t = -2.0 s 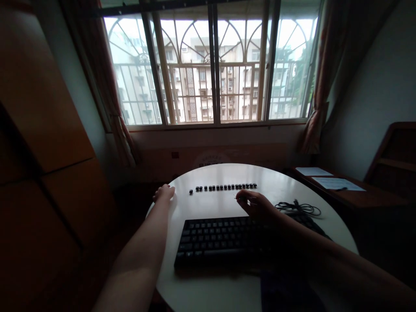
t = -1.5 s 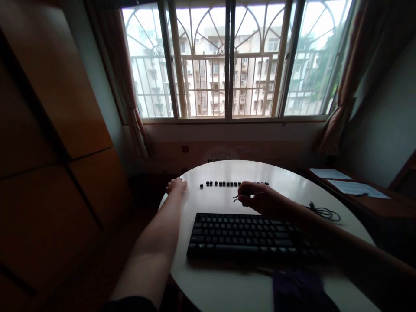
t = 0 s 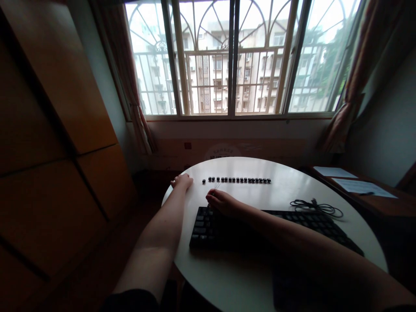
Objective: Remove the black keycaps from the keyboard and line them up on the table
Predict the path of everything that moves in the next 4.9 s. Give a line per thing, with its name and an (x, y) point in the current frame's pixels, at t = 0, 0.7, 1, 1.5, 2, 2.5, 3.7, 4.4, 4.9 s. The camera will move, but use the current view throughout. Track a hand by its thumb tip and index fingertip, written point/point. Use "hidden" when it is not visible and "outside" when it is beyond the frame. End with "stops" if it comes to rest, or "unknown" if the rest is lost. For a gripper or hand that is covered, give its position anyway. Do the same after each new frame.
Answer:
wire keycap puller: (211, 201) (210, 202) (213, 193) (223, 173) (236, 171) (239, 171) (255, 164) (257, 164) (259, 164)
black keycap: (209, 211) (208, 211) (207, 201) (212, 178) (232, 178) (234, 178) (209, 182) stops
left hand: (191, 180)/(189, 178) (191, 180)/(190, 178) (191, 179)/(190, 178) (199, 161)/(201, 162) (233, 178)/(232, 175) (233, 180)/(234, 177) (208, 183)/(210, 180) (204, 184)/(206, 181) (204, 184)/(206, 177)
right hand: (205, 197)/(209, 203) (203, 204)/(207, 205) (211, 188)/(213, 193) (220, 170)/(221, 173) (230, 169)/(231, 171) (233, 171)/(235, 174) (248, 169)/(252, 170) (250, 169)/(253, 170) (252, 168)/(255, 170)

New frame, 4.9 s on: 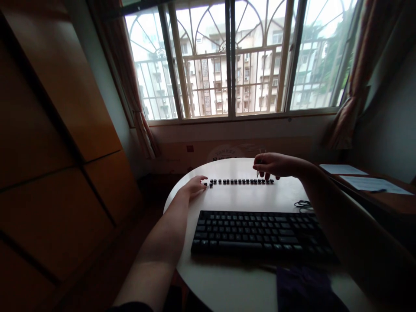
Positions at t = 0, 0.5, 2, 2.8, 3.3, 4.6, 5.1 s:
right hand: (252, 170)/(255, 171) (251, 170)/(255, 171) (253, 174)/(256, 175) (252, 174)/(256, 175) (252, 176)/(256, 177) stops

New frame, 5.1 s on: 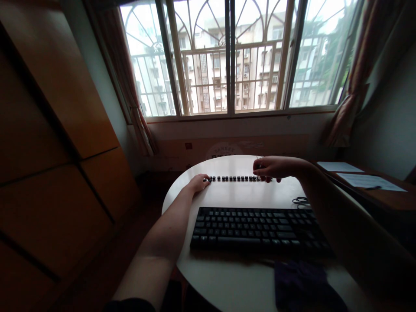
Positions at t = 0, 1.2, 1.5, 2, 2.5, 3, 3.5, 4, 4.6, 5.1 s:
wire keycap puller: (259, 166) (258, 166) (258, 166) (258, 166) (247, 179) (210, 199) (215, 200) (215, 201) (216, 197) (229, 183)
black keycap: hidden hidden hidden hidden hidden hidden (213, 212) (213, 212) (211, 206) (220, 185)
left hand: (209, 183)/(210, 180) (208, 183)/(210, 180) (208, 183)/(210, 180) (209, 183)/(210, 180) (206, 174)/(207, 176) (199, 169)/(201, 173) (198, 168)/(200, 173) (198, 168)/(200, 173) (197, 167)/(201, 173) (213, 165)/(213, 170)
right hand: (252, 175)/(256, 176) (253, 175)/(257, 176) (253, 175)/(256, 176) (252, 175)/(256, 177) (244, 183)/(247, 186) (206, 199)/(210, 201) (211, 193)/(216, 200) (209, 200)/(214, 204) (215, 191)/(218, 196) (228, 180)/(229, 181)

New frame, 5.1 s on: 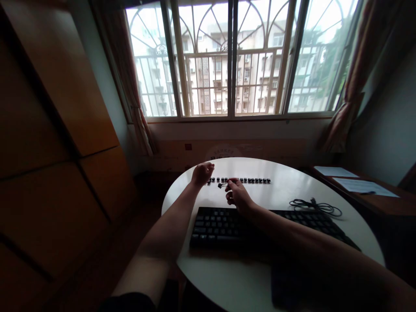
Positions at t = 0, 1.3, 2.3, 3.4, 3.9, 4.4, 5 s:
black keycap: (220, 185) (225, 180) (211, 171) (213, 183) stops
left hand: (212, 166)/(213, 171) (226, 180)/(233, 178) (212, 168)/(213, 172) (212, 184)/(215, 181) (211, 185)/(214, 182) (210, 183)/(212, 181) (210, 181)/(211, 179)

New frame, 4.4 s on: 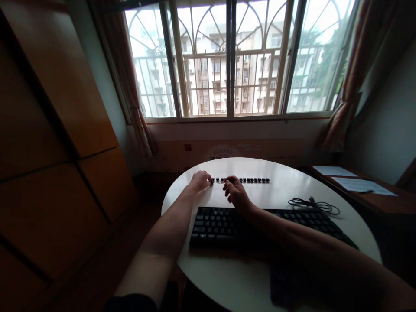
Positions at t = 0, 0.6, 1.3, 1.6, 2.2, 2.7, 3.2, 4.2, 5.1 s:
wire keycap puller: (227, 180) (226, 181) (226, 182) (226, 182) (227, 182) (226, 182) (221, 187) (221, 198) (219, 202)
right hand: (225, 182)/(225, 181) (226, 182)/(226, 182) (225, 182)/(225, 182) (225, 182)/(225, 182) (226, 182)/(226, 183) (225, 182)/(225, 183) (223, 183)/(222, 187) (215, 189)/(219, 202) (213, 195)/(219, 207)

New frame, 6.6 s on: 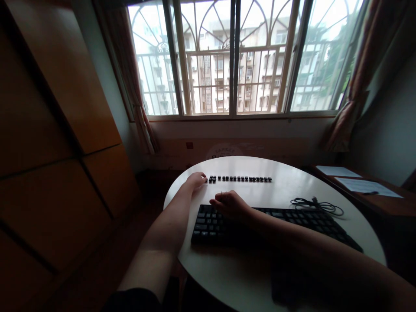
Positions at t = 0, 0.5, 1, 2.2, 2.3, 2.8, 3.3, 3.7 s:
wire keycap puller: (219, 203) (222, 199) (221, 199) (220, 202) (220, 202) (222, 201) (225, 193) (229, 181)
black keycap: (219, 210) (219, 210) (219, 210) (219, 210) (219, 210) (219, 210) (218, 200) (222, 180)
left hand: (207, 179)/(206, 179) (207, 179)/(206, 179) (207, 179)/(206, 179) (207, 180)/(206, 179) (207, 180)/(206, 179) (207, 180)/(206, 179) (206, 178)/(206, 178) (218, 166)/(219, 167)
right hand: (211, 203)/(224, 208) (215, 193)/(221, 205) (215, 193)/(221, 205) (212, 199)/(224, 207) (212, 200)/(223, 208) (214, 196)/(224, 207) (225, 180)/(227, 191) (229, 177)/(229, 179)

